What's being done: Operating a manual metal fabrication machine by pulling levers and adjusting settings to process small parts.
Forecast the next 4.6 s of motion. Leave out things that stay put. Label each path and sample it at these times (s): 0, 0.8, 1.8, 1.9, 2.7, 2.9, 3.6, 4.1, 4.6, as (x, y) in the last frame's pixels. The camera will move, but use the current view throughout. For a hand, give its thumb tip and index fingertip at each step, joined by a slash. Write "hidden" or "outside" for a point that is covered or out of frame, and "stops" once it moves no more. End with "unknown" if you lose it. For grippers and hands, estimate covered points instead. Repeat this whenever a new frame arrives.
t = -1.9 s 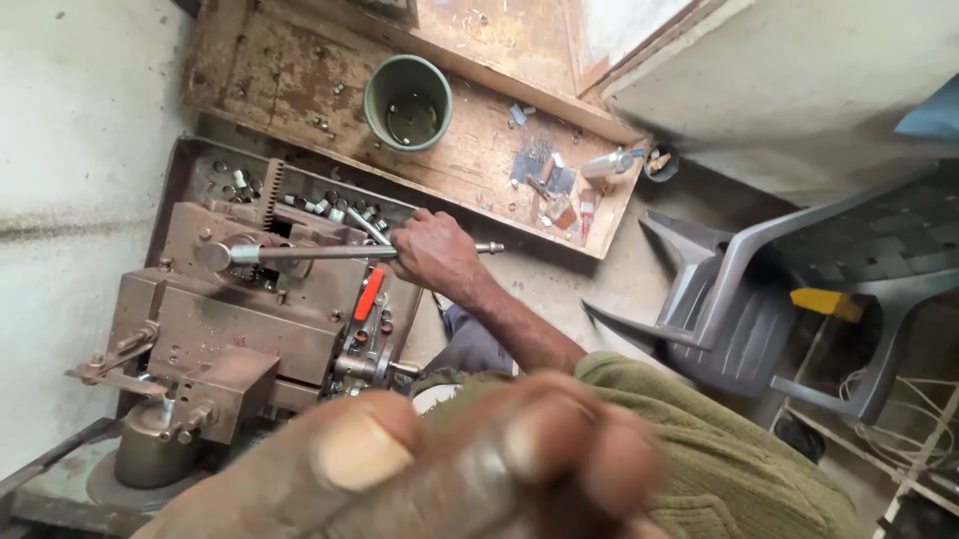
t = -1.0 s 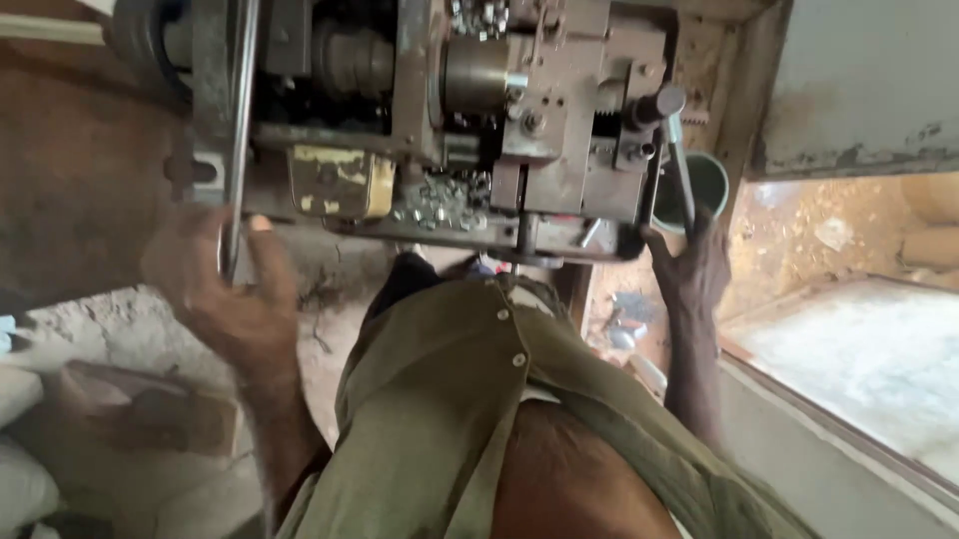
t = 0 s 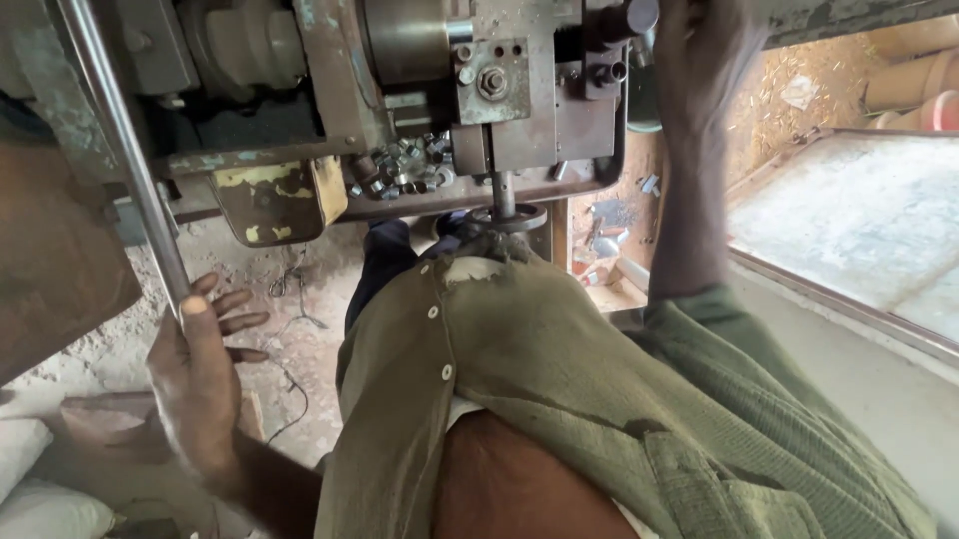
long steel lever: (126, 150) (142, 173) (165, 198) (160, 206) (118, 166) (82, 179) (105, 160) (32, 164) (40, 224)
dark metal handwheel: (505, 219) (505, 219) (505, 219) (505, 219) (505, 219) (505, 219) (505, 219) (477, 221) (468, 225)
left hand: (198, 297)/(218, 281) (196, 290)/(206, 276) (211, 285)/(202, 285) (203, 292)/(196, 290) (175, 294)/(169, 269) (145, 303)/(135, 269) (166, 321)/(163, 274) (83, 313)/(46, 311) outside
right hand: outside/(675, 27) (601, 80)/(612, 63) (432, 168)/(428, 163) (402, 149)/(402, 110) (397, 62)/(400, 46) (390, 91)/(398, 78) (497, 299)/(501, 295) (461, 240)/(468, 228) (481, 227)/(483, 223)

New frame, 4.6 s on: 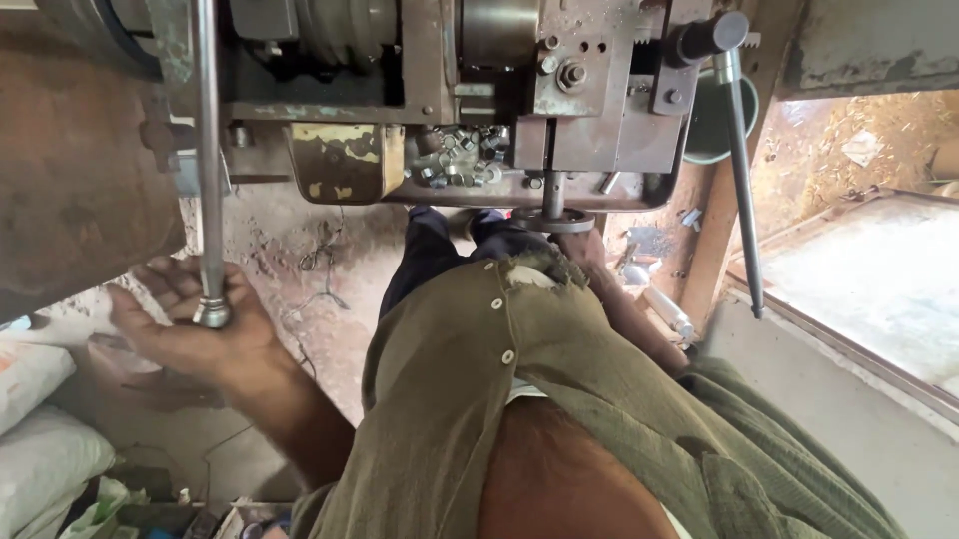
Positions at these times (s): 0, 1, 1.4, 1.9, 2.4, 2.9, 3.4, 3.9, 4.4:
long steel lever: (208, 150) (177, 130) (193, 112) (178, 89) (147, 79) (123, 88) (126, 98) (121, 97) (113, 101)
left hand: (104, 301)/(139, 274) (65, 273)/(75, 258) (66, 260)/(102, 248) (6, 309)/(43, 274) outside outside outside outside outside
right hand: (554, 225)/(553, 223) (522, 217)/(530, 210) (519, 220)/(524, 210) (530, 224)/(537, 219) (509, 236)/(512, 233) (552, 257)/(547, 255) (519, 253)/(518, 243) (614, 231)/(574, 251) (619, 230)/(581, 260)

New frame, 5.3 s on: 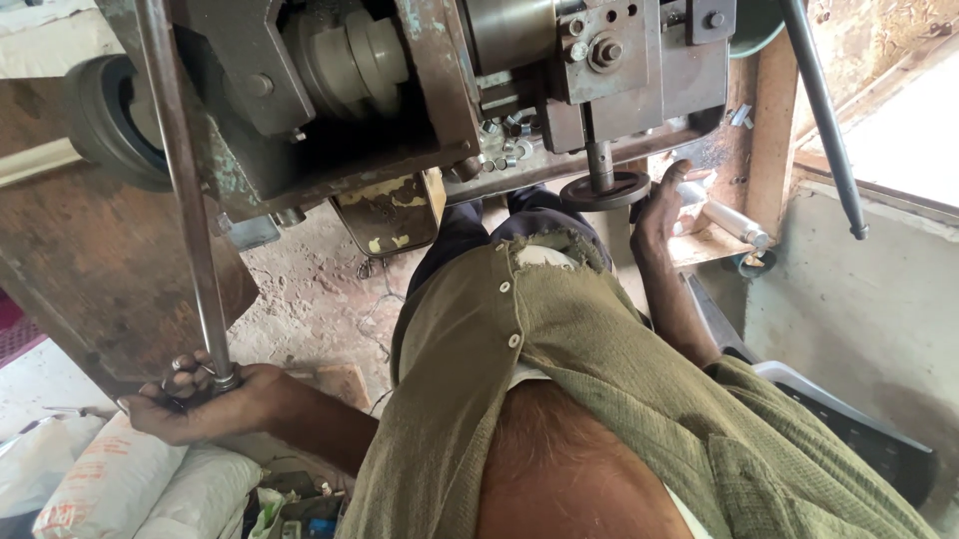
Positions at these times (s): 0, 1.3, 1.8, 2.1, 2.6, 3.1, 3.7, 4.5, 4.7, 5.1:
long steel lever: (184, 180) (205, 180) (181, 182) (182, 187) (181, 188) (183, 188) (188, 195) (183, 193) stops
left hand: (126, 411)/(148, 385) (168, 398)/(164, 380) (120, 415)/(138, 390) (123, 412)/(143, 389) (129, 413)/(145, 388) (128, 408)/(149, 385) (161, 396)/(160, 381) (121, 411)/(128, 384) (121, 412)/(132, 383) (122, 413)/(135, 381)
right hand: (690, 165)/(649, 205) (565, 203)/(566, 206) (590, 208)/(585, 205) (644, 181)/(615, 194) (682, 171)/(648, 210) (643, 183)/(608, 205) (571, 217)/(568, 205) (585, 209)/(571, 209) (624, 187)/(598, 199) (673, 169)/(635, 209)

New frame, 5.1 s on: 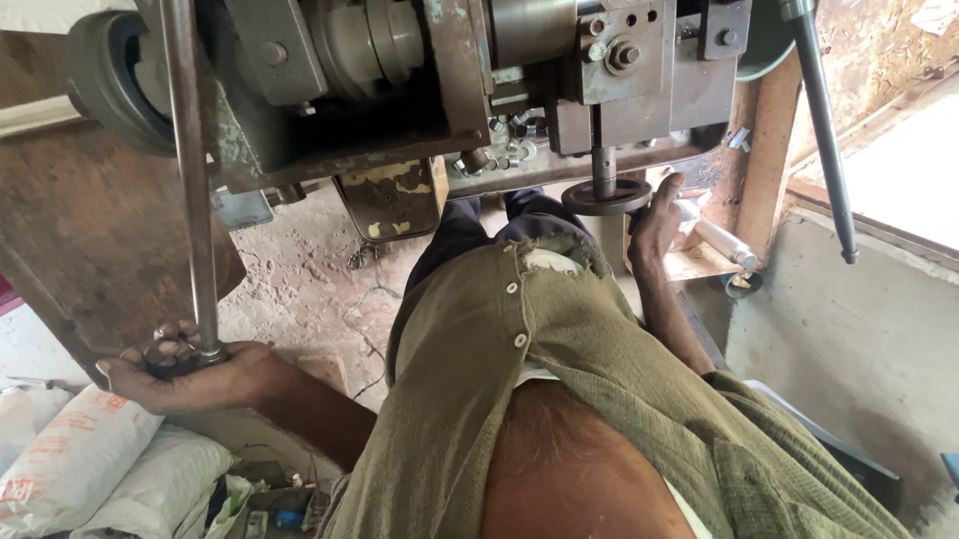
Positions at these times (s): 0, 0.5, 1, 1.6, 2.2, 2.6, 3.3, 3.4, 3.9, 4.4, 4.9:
left hand: (117, 381)/(133, 349) (123, 379)/(134, 349) (119, 373)/(141, 350) (110, 379)/(123, 346) (133, 388)/(120, 351) (123, 387)/(125, 350) (128, 380)/(132, 349) (119, 382)/(131, 349) (156, 370)/(158, 357) (112, 383)/(116, 351) (126, 384)/(116, 349)
right hand: (683, 178)/(642, 216) (674, 186)/(623, 209) (620, 220)/(614, 227) (586, 227)/(574, 212) (661, 194)/(624, 202) (684, 181)/(642, 217) (571, 200)/(574, 202) (594, 204)/(594, 206) (588, 207)/(581, 207) (603, 213)/(597, 204) (678, 182)/(627, 198)

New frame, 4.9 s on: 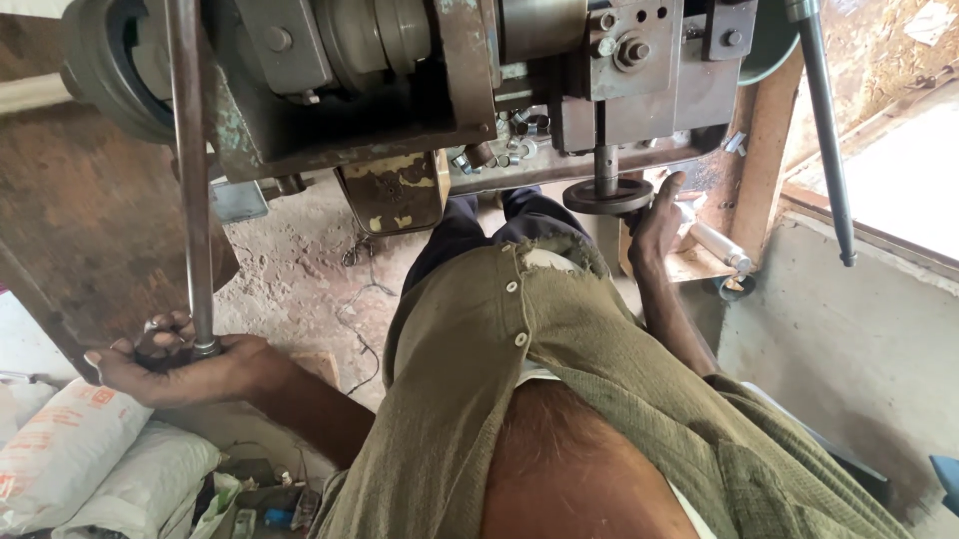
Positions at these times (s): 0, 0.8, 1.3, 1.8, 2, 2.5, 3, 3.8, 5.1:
long steel lever: (192, 162) (191, 164) (203, 158) (195, 158) (195, 161) (195, 160) (191, 160) (200, 162) (282, 195)
dark metal handwheel: (607, 195) (604, 193) (605, 188) (609, 194) (606, 197) (610, 192) (609, 188) (607, 193) (627, 152)
left hand: (122, 373)/(111, 337) (126, 379)/(113, 341) (133, 368)/(151, 338) (134, 374)/(105, 341) (122, 373)/(106, 338) (113, 373)/(120, 336) (121, 377)/(113, 340) (149, 353)/(112, 340) (227, 307)/(244, 294)
right hand: (680, 177)/(628, 194) (580, 196)/(579, 203) (582, 205)/(569, 208) (612, 214)/(611, 206) (590, 215)/(593, 200) (685, 180)/(637, 196) (688, 173)/(636, 197) (595, 216)/(580, 222) (585, 167)/(578, 151)

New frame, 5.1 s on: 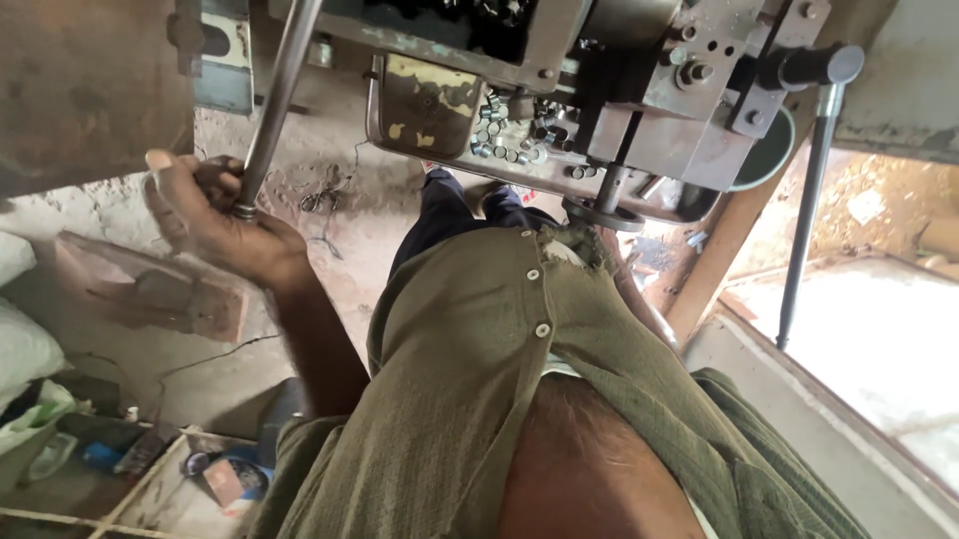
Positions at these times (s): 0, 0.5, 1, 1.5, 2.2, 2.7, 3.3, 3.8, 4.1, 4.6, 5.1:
long steel lever: (280, 87) (298, 80) (303, 80) (298, 73) (277, 54) (272, 53) (263, 45) (265, 48) (273, 46) (305, 49) (262, 42)
dark metal handwheel: (602, 214) (608, 219) (604, 233) (607, 240) (609, 253) (611, 251) (608, 245) (601, 252) (601, 249) (600, 247) (590, 233)
left hand: (164, 172)/(188, 168) (186, 164)/(189, 159) (239, 190)/(186, 179) (197, 196)/(153, 176) (88, 229)/(113, 188) (86, 220)/(118, 196) (107, 210)/(99, 178) (117, 204)/(94, 173) (138, 206)/(131, 189) (222, 194)/(172, 183) (187, 217)/(158, 188)
right hand: (563, 213)/(562, 196) (568, 215)/(571, 198) (579, 234)/(576, 227) (581, 240)/(576, 230) (613, 271)/(611, 258) (678, 259)/(633, 259) (681, 255)/(627, 262) (593, 261)/(590, 257) (570, 262)/(574, 242) (572, 254)/(565, 240) (609, 258)/(611, 251)

